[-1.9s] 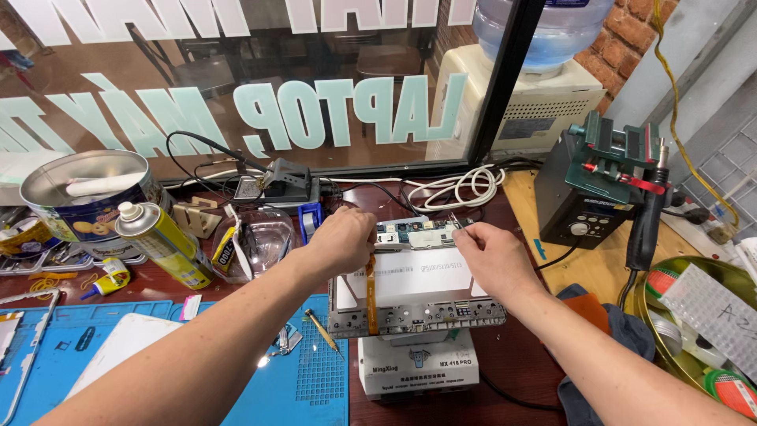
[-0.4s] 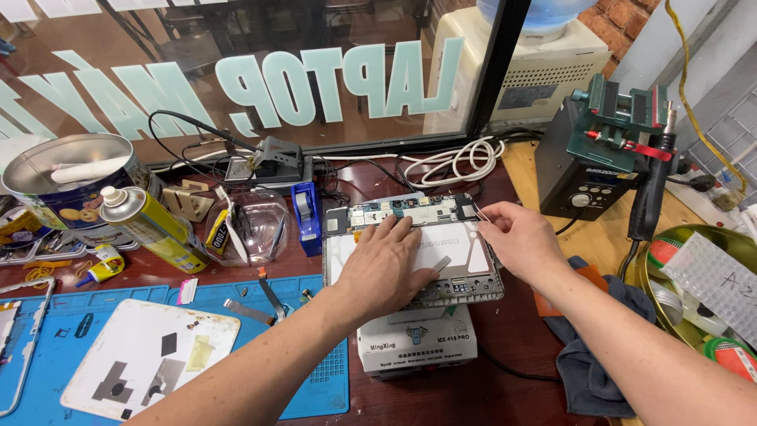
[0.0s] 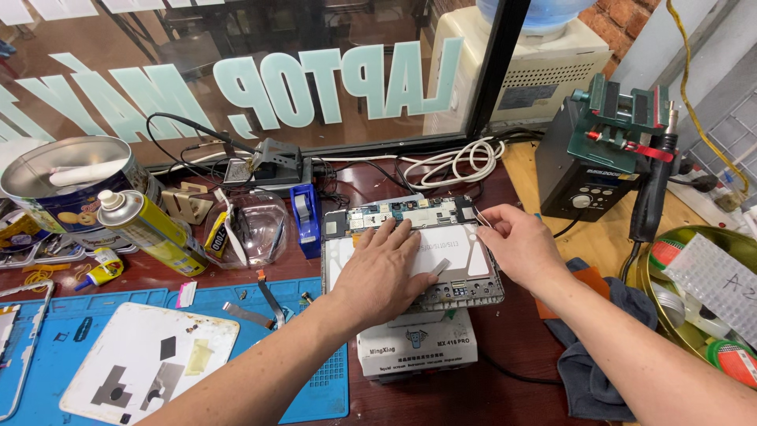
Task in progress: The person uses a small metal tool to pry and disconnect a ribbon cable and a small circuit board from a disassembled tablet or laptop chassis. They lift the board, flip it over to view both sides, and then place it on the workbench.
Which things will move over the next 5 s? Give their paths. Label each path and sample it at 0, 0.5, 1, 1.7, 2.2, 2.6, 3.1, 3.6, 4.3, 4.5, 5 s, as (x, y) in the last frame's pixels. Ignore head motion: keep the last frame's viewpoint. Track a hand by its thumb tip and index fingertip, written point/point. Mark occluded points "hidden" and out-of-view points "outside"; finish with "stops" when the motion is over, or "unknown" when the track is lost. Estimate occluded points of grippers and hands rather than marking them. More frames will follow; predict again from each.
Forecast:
metal tweezers: (481, 218) (477, 219) (478, 222) (482, 219) (476, 202) (335, 214) (302, 383) (307, 376) stops
brass precision screwdriver: (304, 298) (304, 298) (304, 298) (304, 298) (304, 298) (304, 298) (304, 298) (276, 310) (390, 173) (492, 168) (494, 162)
left hand: (434, 278)/(414, 232) (426, 294)/(395, 247) (421, 294)/(393, 250) (419, 290)/(394, 255) (415, 251)/(401, 236) (322, 191)/(325, 202) (317, 336)/(304, 346) (310, 300)/(304, 309) (410, 192)/(403, 202) (453, 267)/(419, 196) (472, 274)/(428, 208)
right hand: (480, 230)/(482, 219) (479, 231)/(481, 219) (479, 230)/(481, 221) (480, 230)/(476, 222) (476, 212)/(472, 195) (383, 217)/(380, 203) (408, 220)/(406, 215) (428, 211)/(425, 206) (403, 199)/(410, 154) (486, 170)/(515, 121) (487, 165)/(507, 126)

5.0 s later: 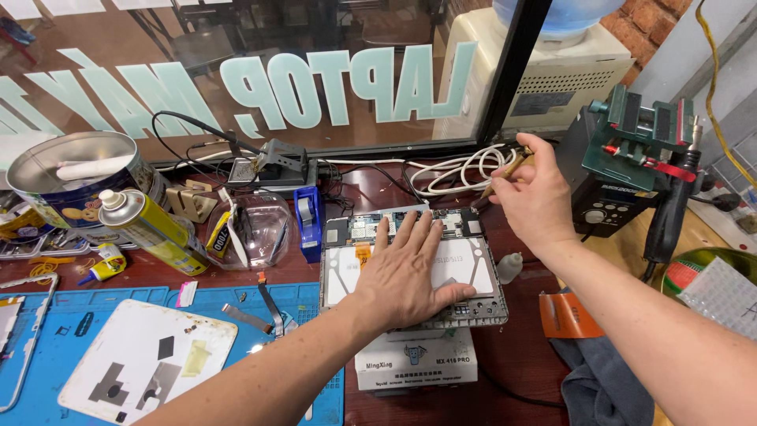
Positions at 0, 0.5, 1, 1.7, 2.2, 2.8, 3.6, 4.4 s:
brass precision screwdriver: (503, 178) (499, 174) (487, 185) (482, 189) stops
left hand: (475, 293)/(433, 219) (476, 289)/(434, 220) (474, 291)/(434, 221) (476, 291)/(434, 220) (436, 243)/(404, 199) (346, 224)/(347, 233) stops
right hand: (497, 178)/(519, 138) (492, 180)/(501, 142) (475, 175)/(477, 164) (479, 176)/(475, 166) (472, 169)/(486, 169) (479, 168)/(475, 165) (472, 170)/(482, 170) (477, 179)/(471, 170)

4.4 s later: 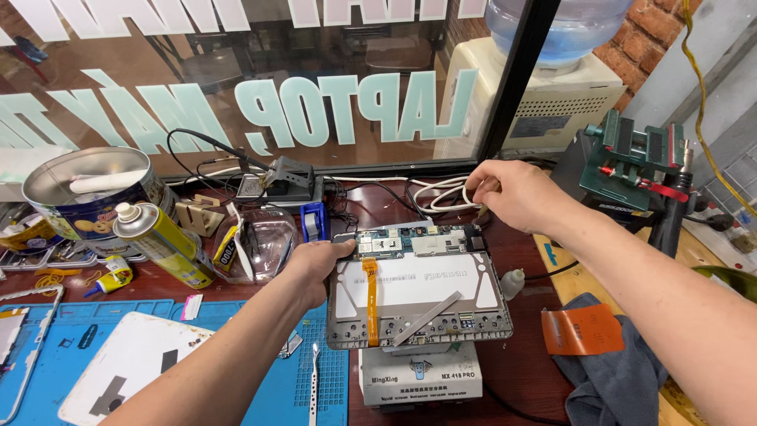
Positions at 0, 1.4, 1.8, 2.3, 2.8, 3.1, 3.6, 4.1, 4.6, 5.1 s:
brass precision screwdriver: (485, 206) (491, 198) (482, 192) (383, 224) (404, 225) (485, 206) (499, 210) (499, 211) (483, 213) (483, 215)
left hand: (352, 239)/(350, 249) (467, 220)/(465, 214) (434, 216)/(431, 213) (243, 310)/(240, 307) (246, 301)/(250, 293) (274, 245)/(272, 238) (466, 303)/(437, 241) (464, 303)/(434, 243) (463, 301)/(429, 242) (464, 301)/(428, 241)
right hand: (479, 196)/(473, 187) (496, 193)/(481, 179) (490, 174)/(489, 161) (383, 203)/(387, 193) (409, 202)/(417, 189) (489, 186)/(500, 174) (500, 196)/(505, 176) (499, 197)/(504, 176) (481, 200)/(487, 192) (480, 205)/(494, 207)

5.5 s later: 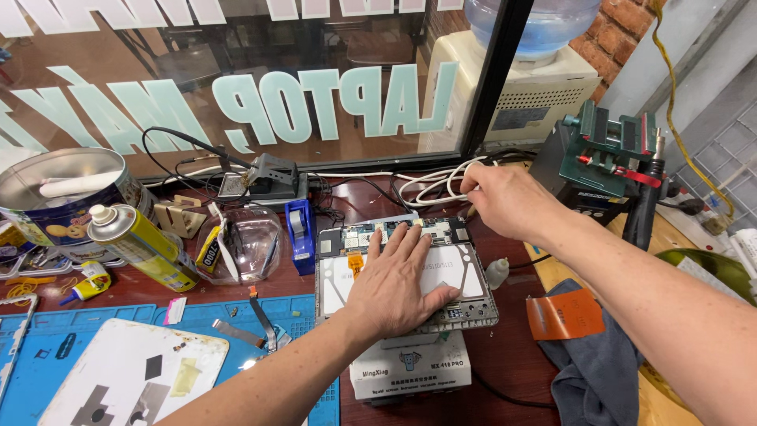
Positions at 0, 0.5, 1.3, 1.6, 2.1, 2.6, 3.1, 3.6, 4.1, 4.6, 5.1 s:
brass precision screwdriver: (473, 206) (473, 204) (476, 204) (476, 204) (476, 205) (481, 203) (472, 202) (406, 216) (416, 232) (447, 218) (445, 200)
left hand: (459, 292)/(423, 234) (462, 294)/(425, 234) (461, 293)/(425, 235) (460, 293)/(425, 235) (461, 294)/(425, 235) (461, 294)/(425, 236) (430, 251)/(412, 222) (327, 244)/(324, 242) (231, 300)/(230, 304) (221, 290)/(221, 291) (343, 249)/(333, 250)
right hand: (477, 191)/(469, 186) (471, 192)/(466, 183) (472, 190)/(463, 182) (471, 190)/(464, 181) (470, 194)/(464, 183) (480, 194)/(466, 182) (477, 190)/(469, 172) (416, 202)/(407, 192) (428, 215)/(421, 205) (462, 204)/(457, 195) (449, 184)/(446, 168)

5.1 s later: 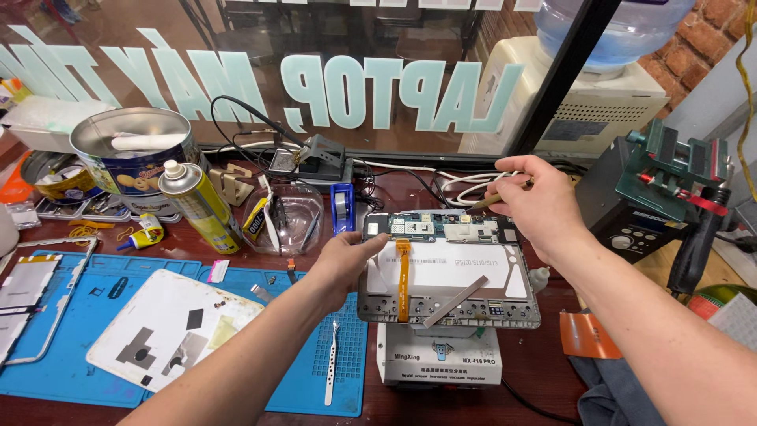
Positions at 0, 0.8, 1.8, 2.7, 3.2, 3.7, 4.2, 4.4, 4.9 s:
brass precision screwdriver: (491, 200) (500, 216) (475, 216) (424, 213) (440, 269) (453, 290) (482, 265) (486, 272) (410, 198)
left hand: (384, 236)/(370, 237) (433, 278)/(422, 266) (363, 242)/(355, 232) (387, 221)/(383, 198) (435, 284)/(418, 287) (456, 295)/(450, 306) (293, 291)/(290, 295) (301, 300)/(296, 303) (400, 215)/(397, 203)
right hand: (498, 184)/(495, 169) (504, 203)/(499, 193) (477, 202)/(474, 190) (431, 190)/(429, 186) (439, 255)/(431, 254) (464, 270)/(457, 278) (469, 275)/(468, 272) (466, 285)/(463, 275) (404, 185)/(409, 185)

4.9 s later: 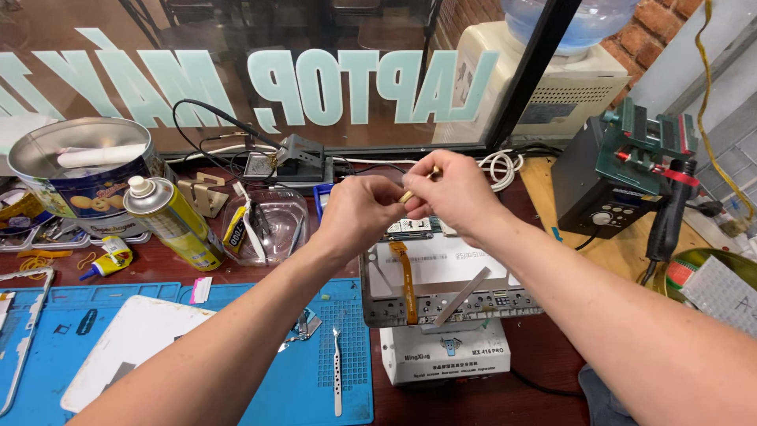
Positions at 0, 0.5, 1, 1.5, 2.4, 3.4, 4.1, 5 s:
brass precision screwdriver: (412, 192) (415, 192) (414, 193) (401, 196) (397, 196) (412, 188) (497, 180) (564, 224)
left hand: (403, 210)/(397, 198) (394, 212)/(395, 210) (394, 209)/(395, 211) (394, 213)/(393, 214) (392, 215)/(394, 210) (396, 212)/(395, 212) (264, 288)/(260, 283) (309, 245)/(304, 249)
right hand: (405, 178)/(410, 178) (418, 174)/(417, 166) (418, 176)/(414, 166) (394, 180)/(402, 175) (395, 180)/(383, 175) (414, 176)/(405, 166) (516, 170)/(512, 160) (559, 212)/(548, 184)

